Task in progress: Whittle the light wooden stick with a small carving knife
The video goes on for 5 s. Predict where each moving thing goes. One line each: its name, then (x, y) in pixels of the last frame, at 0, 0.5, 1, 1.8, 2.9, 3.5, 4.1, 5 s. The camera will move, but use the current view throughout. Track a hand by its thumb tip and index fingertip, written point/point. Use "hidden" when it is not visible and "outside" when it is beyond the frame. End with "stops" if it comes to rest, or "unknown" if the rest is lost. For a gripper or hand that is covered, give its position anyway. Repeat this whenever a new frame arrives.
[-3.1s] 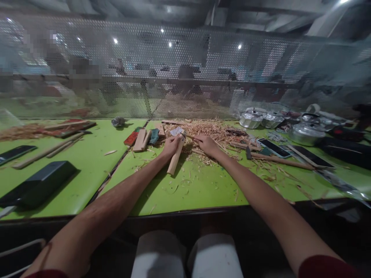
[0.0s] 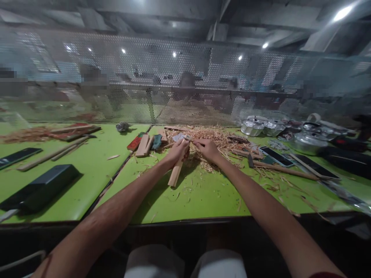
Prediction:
light wooden stick: (179, 163) (179, 159) (181, 160) (177, 153) hidden (177, 153) stops
small carving knife: (193, 141) (190, 137) (192, 138) (190, 135) (189, 132) (191, 135) (188, 132) (189, 135)
left hand: (191, 141)/(188, 145) (191, 136)/(185, 141) (192, 139)/(187, 140) (196, 134)/(187, 133) unknown
right hand: (194, 143)/(191, 143) (192, 140)/(192, 142) (194, 139)/(192, 141) (194, 137)/(189, 135) stops

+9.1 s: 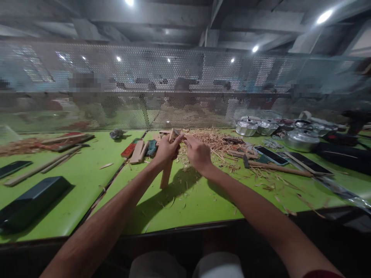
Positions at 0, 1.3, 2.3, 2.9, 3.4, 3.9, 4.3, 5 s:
light wooden stick: (168, 159) (167, 160) (169, 159) (167, 160) (169, 161) (173, 159) (172, 158) (174, 166)
small carving knife: (181, 137) (180, 136) (181, 136) (179, 135) (179, 136) (181, 135) (181, 134) (199, 137)
left hand: (186, 134)/(177, 142) (186, 135)/(177, 143) (186, 133)/(176, 141) (186, 135)/(178, 143) (186, 133)/(178, 141) (187, 134)/(178, 142) (187, 132)/(177, 140) (188, 151)/(181, 149)
right hand: (187, 141)/(184, 140) (187, 142)/(184, 139) (187, 141)/(183, 139) (188, 143)/(184, 138) (187, 142)/(183, 138) (187, 140)/(183, 137) (187, 140)/(183, 138) (199, 138)/(197, 141)

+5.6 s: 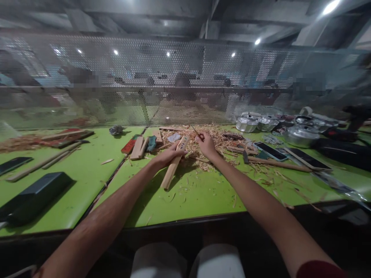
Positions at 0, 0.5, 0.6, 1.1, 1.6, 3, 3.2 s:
light wooden stick: (175, 162) (173, 160) (174, 161) (173, 157) (173, 154) (176, 159) (174, 165)
small carving knife: (198, 135) (198, 134) (199, 135) (195, 141) (186, 145) (202, 131) (200, 142)
left hand: (188, 154)/(187, 144) (188, 155)/(187, 146) (187, 157)/(188, 146) (187, 152)/(184, 144) (188, 151)/(181, 144) (190, 157)/(185, 145) (185, 158)/(181, 150)
right hand: (197, 137)/(197, 136) (198, 139)/(196, 135) (199, 139)/(196, 135) (190, 140)/(188, 141) (186, 145)/(183, 144) (204, 133)/(200, 134) (198, 148)/(196, 145)

